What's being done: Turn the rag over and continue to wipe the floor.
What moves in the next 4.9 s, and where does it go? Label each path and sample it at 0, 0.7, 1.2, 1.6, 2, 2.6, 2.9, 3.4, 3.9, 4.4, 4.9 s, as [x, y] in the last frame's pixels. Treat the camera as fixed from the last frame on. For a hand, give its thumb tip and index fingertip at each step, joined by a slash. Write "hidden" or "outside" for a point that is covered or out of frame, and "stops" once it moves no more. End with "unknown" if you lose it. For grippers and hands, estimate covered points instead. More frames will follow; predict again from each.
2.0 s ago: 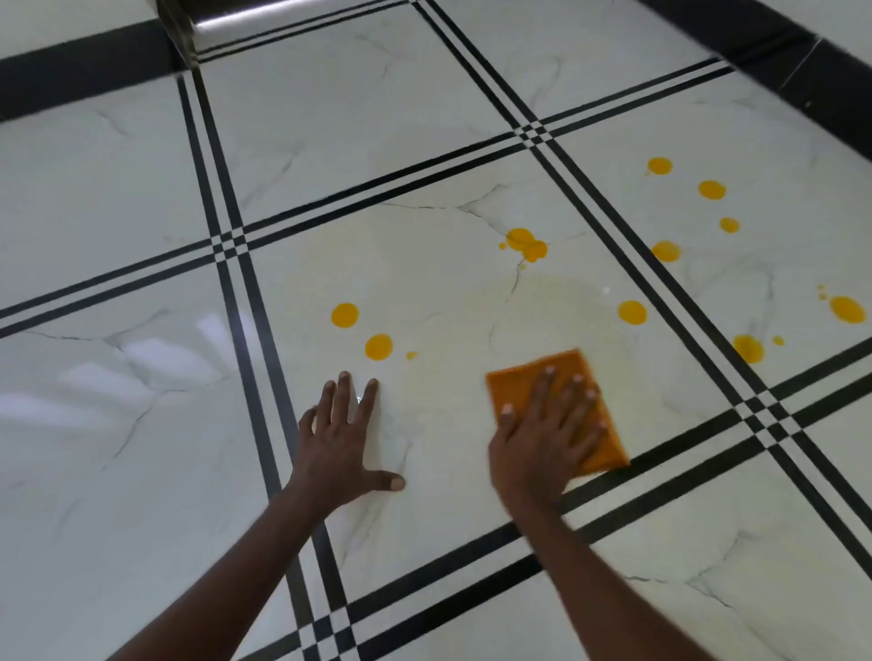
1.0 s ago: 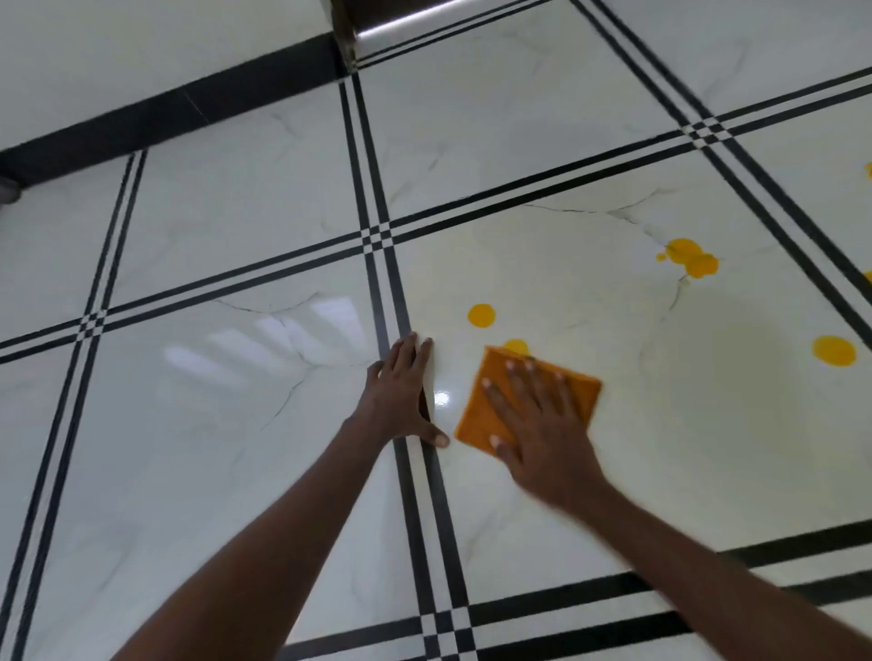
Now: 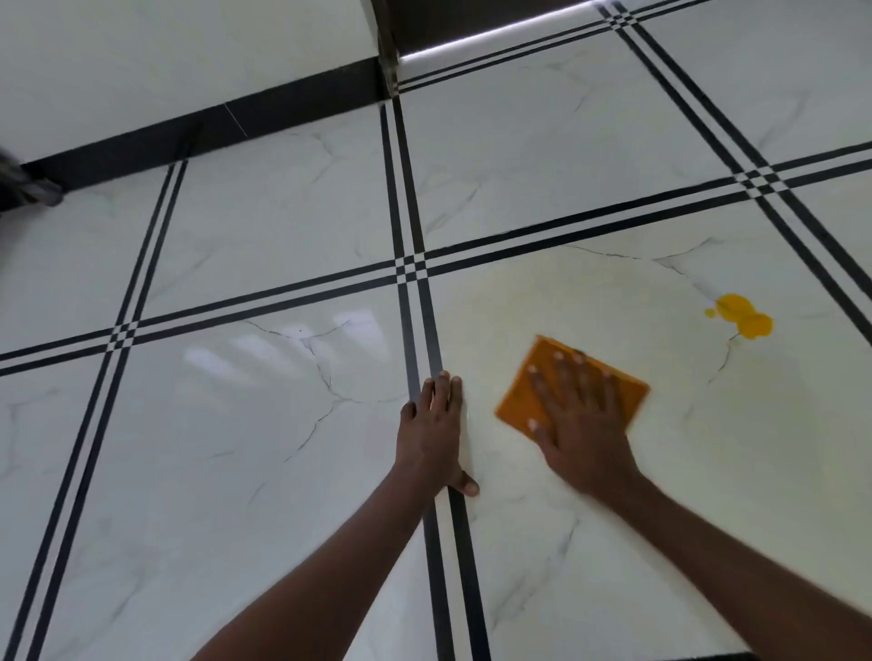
orange rag: [572, 398] [592, 311] [660, 323] [666, 349] [711, 400] [639, 301] [792, 314] [827, 367] [814, 401] [751, 389] [863, 434]
left hand: [476, 484]/[453, 372] [475, 487]/[453, 375] [473, 487]/[450, 372] [590, 439]/[569, 327] [590, 435]/[570, 327] [586, 435]/[570, 327] [587, 432]/[569, 326] [590, 432]/[572, 325] [589, 435]/[571, 327] [574, 435]/[556, 356] [588, 430]/[560, 360]
right hand: [532, 421]/[534, 368] [554, 323]/[572, 288] [626, 333]/[644, 298] [639, 366]/[642, 325] [657, 401]/[688, 357] [607, 317]/[608, 280] [735, 311]/[764, 287] [775, 364]/[805, 332] [761, 401]/[794, 366] [702, 398]/[725, 357] [808, 426]/[830, 398]

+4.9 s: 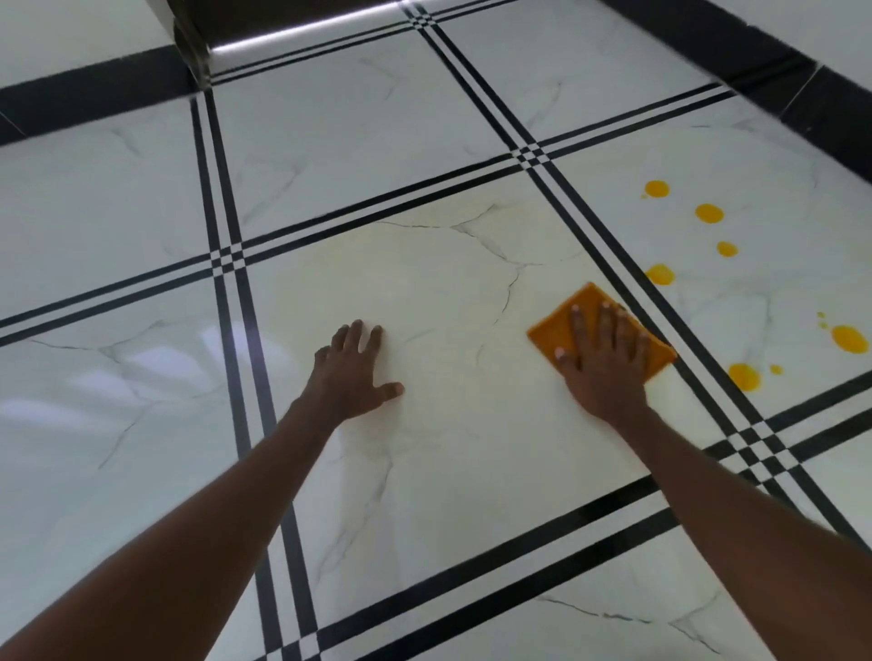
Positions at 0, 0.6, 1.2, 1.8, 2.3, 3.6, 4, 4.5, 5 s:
orange rag: [599, 342] [637, 341] [683, 381] [716, 411] [710, 426] [752, 455] [692, 362] outside [800, 404]
left hand: [400, 383]/[372, 325] [491, 391]/[465, 329] [491, 420]/[483, 317] [566, 416]/[524, 315] [558, 429]/[557, 324] [561, 430]/[557, 327] [553, 433]/[556, 332] stops
right hand: [561, 344]/[582, 321] [593, 338]/[615, 319] [638, 387]/[659, 346] [664, 406]/[702, 369] [656, 415]/[703, 380] [696, 438]/[754, 414] [741, 355]/[767, 349] [871, 321]/outside [801, 414]/[838, 390]

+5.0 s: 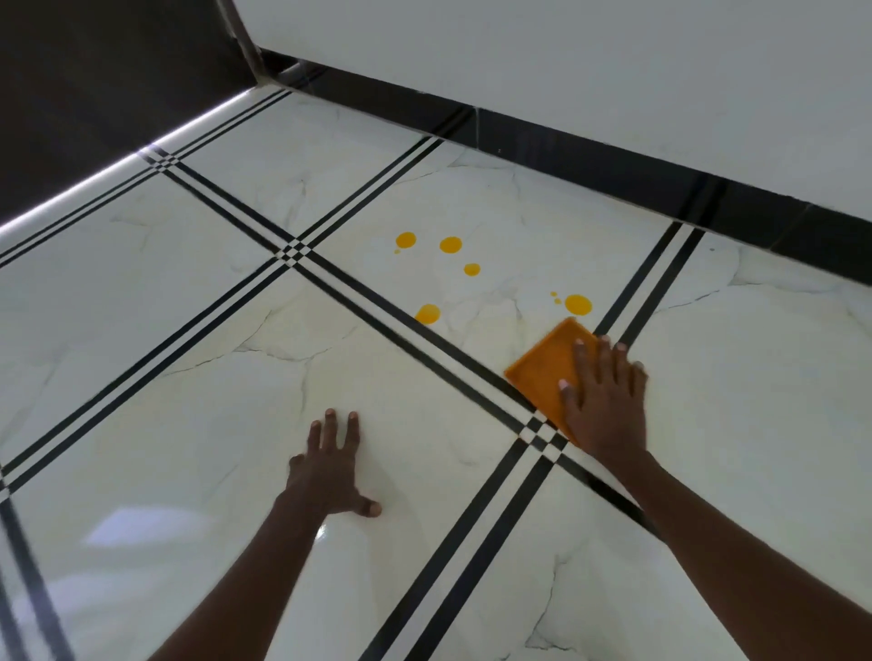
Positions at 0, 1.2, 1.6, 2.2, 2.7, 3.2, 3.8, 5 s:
orange rag: [565, 375] [550, 276] [525, 229] [511, 249] [472, 299] [400, 301] [411, 293] [530, 312]
left hand: [381, 508]/[350, 409] [355, 378]/[346, 293] [356, 377]/[348, 293] [356, 360]/[313, 292] [354, 361]/[311, 292] [353, 361]/[315, 294] [311, 394]/[290, 314] [300, 402]/[268, 335]
right hand: [566, 385]/[586, 350] [513, 275]/[547, 247] [487, 229]/[522, 213] [477, 251]/[505, 231] [440, 311]/[460, 292] [376, 322]/[380, 284] [384, 311]/[392, 281] [489, 310]/[529, 293]

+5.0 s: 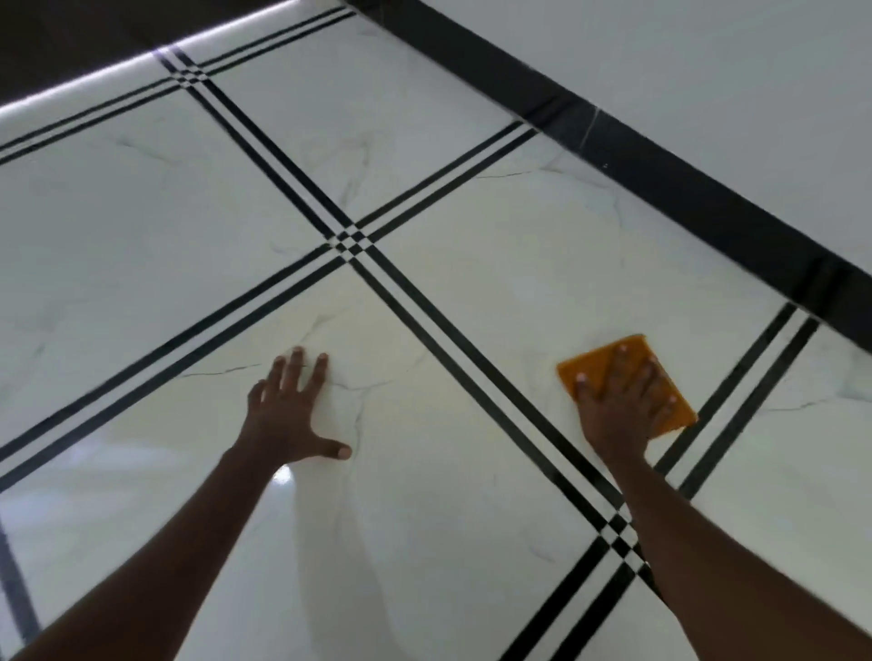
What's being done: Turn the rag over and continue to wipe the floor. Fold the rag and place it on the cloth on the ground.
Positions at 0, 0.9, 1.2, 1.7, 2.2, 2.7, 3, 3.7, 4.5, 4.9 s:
orange rag: [625, 387] [443, 343] [533, 409] [407, 392] [457, 222] hidden hidden hidden hidden hidden
left hand: [357, 452]/[317, 352] [355, 450]/[316, 351] [348, 449]/[310, 353] [317, 445]/[301, 358] [364, 274]/[346, 260] unknown
right hand: [580, 376]/[622, 358] [409, 362]/[430, 316] [489, 420]/[517, 378] [380, 416]/[376, 370] [470, 201]/[466, 215] unknown

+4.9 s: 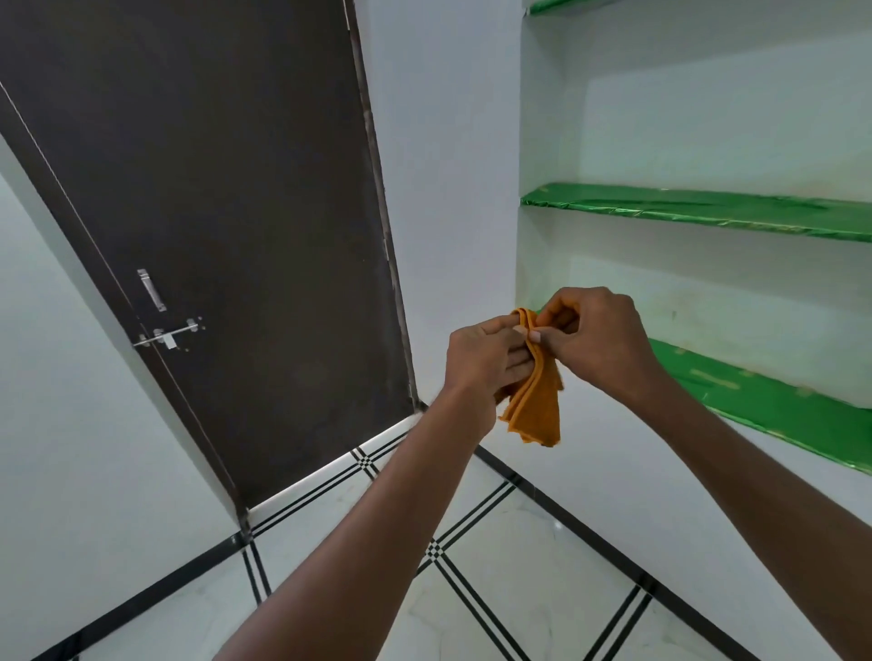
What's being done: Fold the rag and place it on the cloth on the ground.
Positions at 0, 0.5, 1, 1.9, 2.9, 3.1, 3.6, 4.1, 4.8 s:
orange rag: [535, 382] [580, 343] [628, 314] [741, 488] hidden hidden hidden hidden hidden
left hand: [522, 333]/[526, 324] [472, 296]/[476, 294] [497, 244]/[488, 231] [697, 387]/[691, 390] unknown
right hand: [530, 327]/[540, 320] [719, 251]/[712, 243] [793, 240]/[792, 220] [848, 420]/[862, 445] unknown

